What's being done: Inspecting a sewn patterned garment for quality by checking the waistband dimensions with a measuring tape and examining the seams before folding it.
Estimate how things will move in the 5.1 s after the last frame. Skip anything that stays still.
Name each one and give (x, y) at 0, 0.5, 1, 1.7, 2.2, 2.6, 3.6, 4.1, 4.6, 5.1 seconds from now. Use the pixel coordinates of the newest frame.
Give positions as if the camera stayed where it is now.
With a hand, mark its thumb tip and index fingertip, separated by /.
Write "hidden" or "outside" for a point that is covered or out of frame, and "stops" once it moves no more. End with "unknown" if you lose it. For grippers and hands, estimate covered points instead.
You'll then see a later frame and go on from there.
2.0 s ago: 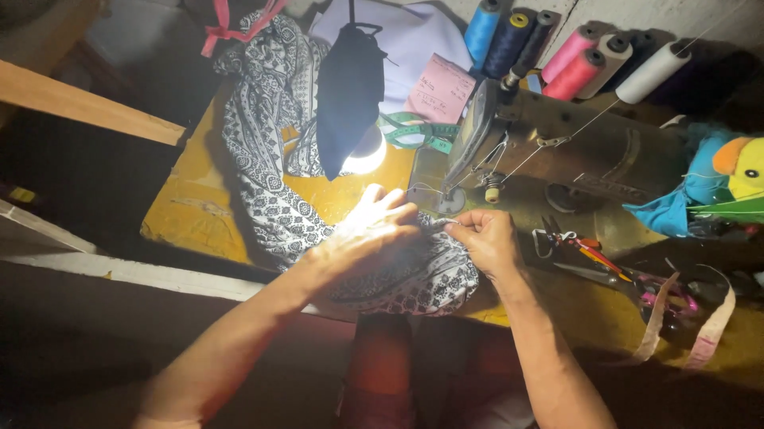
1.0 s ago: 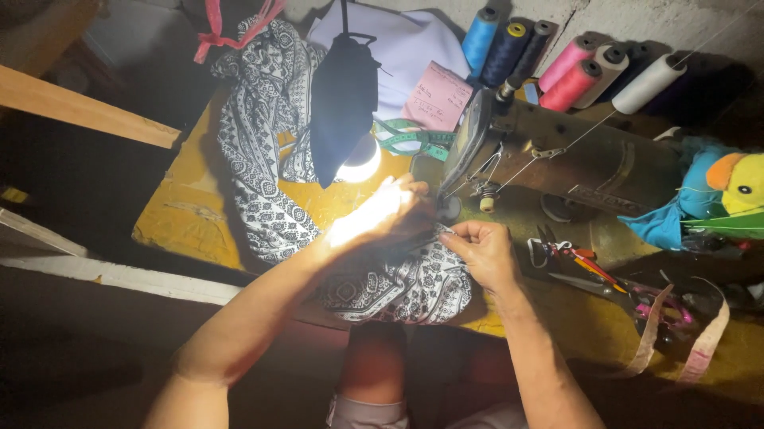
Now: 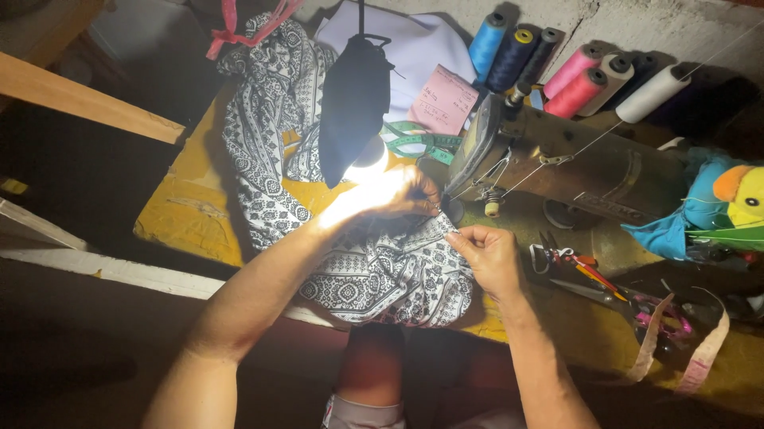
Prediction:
black-and-white patterned garment: (279, 224) (280, 224) (281, 224) (283, 223) (290, 220) (298, 211) (297, 195) (308, 207) stops
left hand: (440, 213)/(441, 212) (432, 206)/(433, 208) (418, 195)/(420, 205) (409, 195)/(404, 210) (418, 217)/(420, 215) (440, 193)/(438, 198) (447, 188)/(447, 188) (425, 234)/(437, 226) (420, 222)/(435, 220) (409, 251)/(413, 234)
right hand: (447, 233)/(449, 236) (449, 242)/(453, 237) (451, 241)/(443, 239) (449, 255)/(435, 243) (440, 259)/(439, 238) (453, 237)/(455, 221) (437, 237)/(452, 216) (437, 244)/(444, 229) (438, 239)/(444, 225) (464, 257)/(462, 230)

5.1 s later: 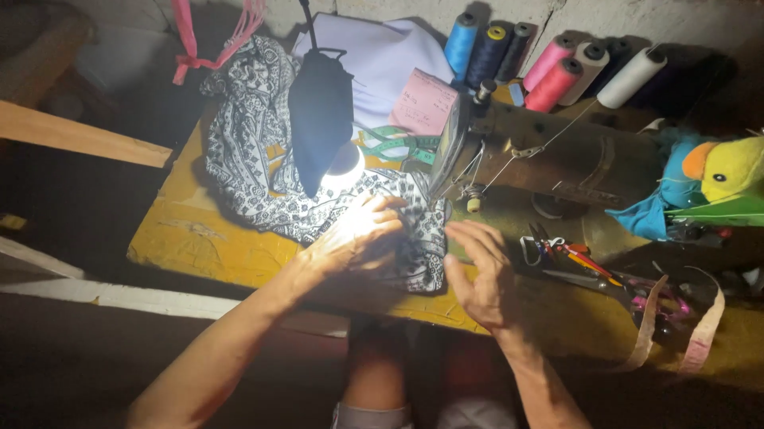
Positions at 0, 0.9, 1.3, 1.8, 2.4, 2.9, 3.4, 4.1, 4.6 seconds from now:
left hand: (395, 254)/(398, 237) (347, 247)/(352, 244) (339, 292)/(353, 274) (367, 305)/(356, 290) (361, 307)/(364, 315) (346, 321)/(353, 323) (359, 324)/(351, 318) (364, 303)/(351, 316) (364, 299)/(350, 315)
right hand: (449, 255)/(444, 229) (405, 268)/(387, 247) (409, 282)/(398, 272) (398, 277)/(398, 278) (399, 278)/(399, 282) (401, 285)/(398, 286) (403, 280)/(400, 277) (396, 265)/(394, 264) (397, 268)/(399, 265)

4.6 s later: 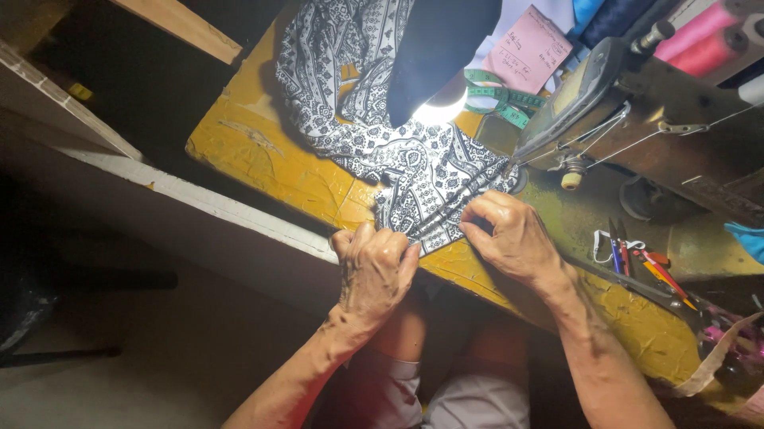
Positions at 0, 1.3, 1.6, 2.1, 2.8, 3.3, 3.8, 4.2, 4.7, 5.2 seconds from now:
black-and-white patterned garment: (358, 141) (361, 138) (361, 138) (360, 137) (380, 147) (377, 145) (377, 146) (374, 144) (373, 141) (366, 140)
left hand: (420, 248)/(402, 260) (424, 244)/(414, 240) (419, 229)/(407, 236) (413, 229)/(403, 233) (487, 254)/(465, 250) (471, 234)/(478, 223) (486, 228)/(512, 215) (483, 219)/(516, 212) (484, 200)/(511, 190) (488, 185)/(501, 175)
right hand: (462, 225)/(465, 222) (455, 223)/(458, 225) (451, 217)/(466, 217) (444, 214)/(452, 202) (500, 262)/(491, 251) (499, 267)/(500, 264) (509, 282)/(498, 267) (506, 283)/(495, 259) (514, 262)/(503, 242) (517, 247)/(502, 227)

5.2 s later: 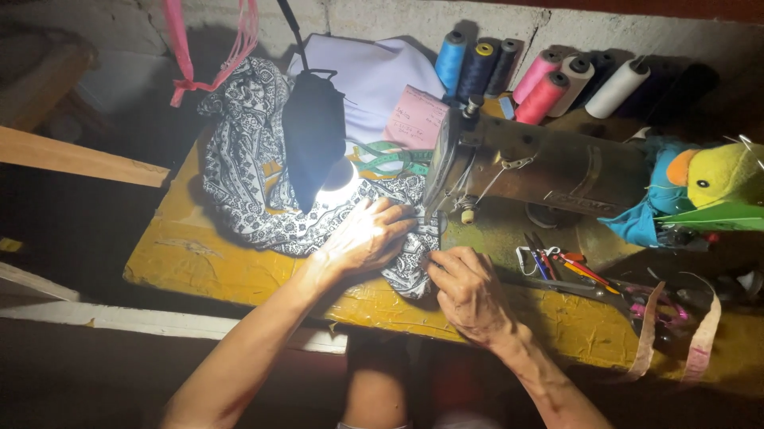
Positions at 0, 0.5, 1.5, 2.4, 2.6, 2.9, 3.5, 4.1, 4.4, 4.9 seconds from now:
black-and-white patterned garment: (288, 230) (285, 228) (284, 237) (285, 246) (280, 246) (294, 233) (295, 231) (288, 227) stops
left hand: (405, 240)/(413, 229) (399, 225)/(407, 217) (402, 337)/(409, 328) (402, 349)/(386, 326) (408, 357)/(395, 329) (296, 250)/(293, 226) (280, 218)/(273, 197) (409, 328)/(387, 326) (389, 338)/(395, 330) (390, 342)/(398, 345)
right hand: (446, 286)/(429, 273) (449, 266)/(428, 252) (460, 280)/(447, 265) (422, 281)/(402, 275) (426, 289)/(408, 285) (423, 310)/(406, 298) (425, 317)/(411, 304) (418, 280)/(411, 275) (429, 288)/(419, 279) (429, 289)/(427, 291)

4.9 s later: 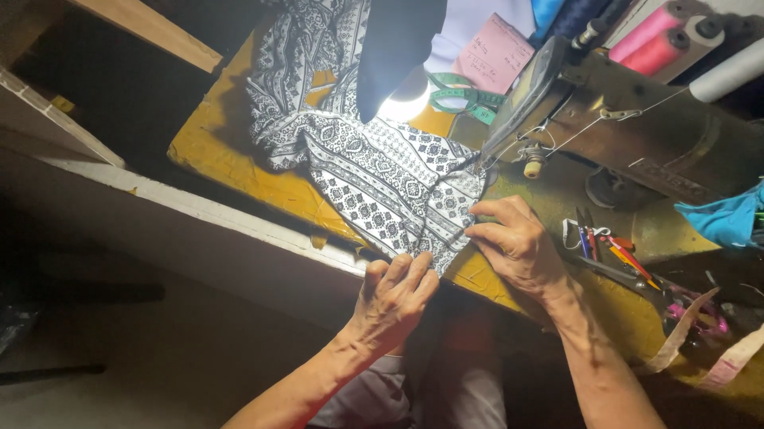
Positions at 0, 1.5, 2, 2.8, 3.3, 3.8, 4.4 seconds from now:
left hand: (421, 274)/(428, 279) (414, 261)/(406, 270) (409, 260)/(411, 268) (395, 269)/(403, 281) (408, 254)/(405, 260) (407, 254)/(410, 259) (413, 258)/(408, 262)
right hand: (471, 234)/(468, 235) (461, 219)/(461, 221) (466, 219)/(466, 222) (463, 217)/(465, 213) (458, 219)/(465, 210) (454, 217)/(448, 228) (444, 237)/(441, 226)

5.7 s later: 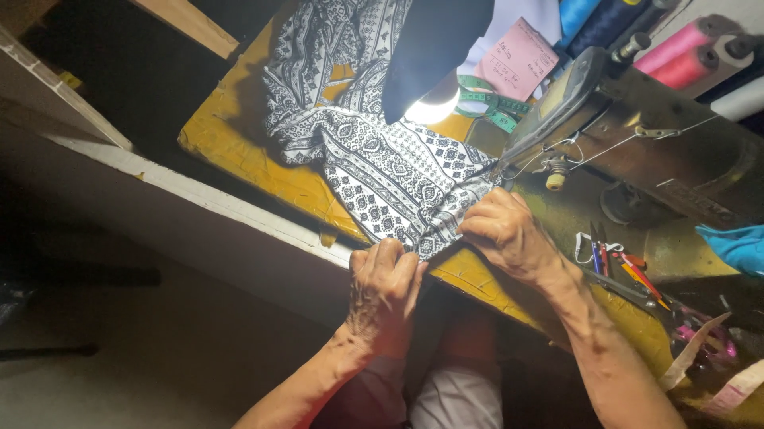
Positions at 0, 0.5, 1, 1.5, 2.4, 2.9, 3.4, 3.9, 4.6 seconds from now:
black-and-white patterned garment: (350, 133) (350, 135) (349, 134) (352, 139) (352, 139) (350, 141) (347, 137) (342, 136) (332, 135)
left hand: (427, 262)/(412, 270) (413, 256)/(405, 263) (413, 257)/(403, 262) (430, 261)/(421, 268) (457, 252)/(460, 258) (450, 262)/(455, 267) (461, 229)/(495, 212) (464, 218)/(492, 205) (473, 157)/(472, 157)
right hand: (460, 233)/(463, 235) (458, 232)/(459, 227) (450, 229)/(454, 215) (448, 265)/(450, 248) (484, 273)/(480, 267) (481, 274)/(476, 265) (490, 283)/(478, 264) (482, 276)/(472, 251) (488, 263)/(473, 234)

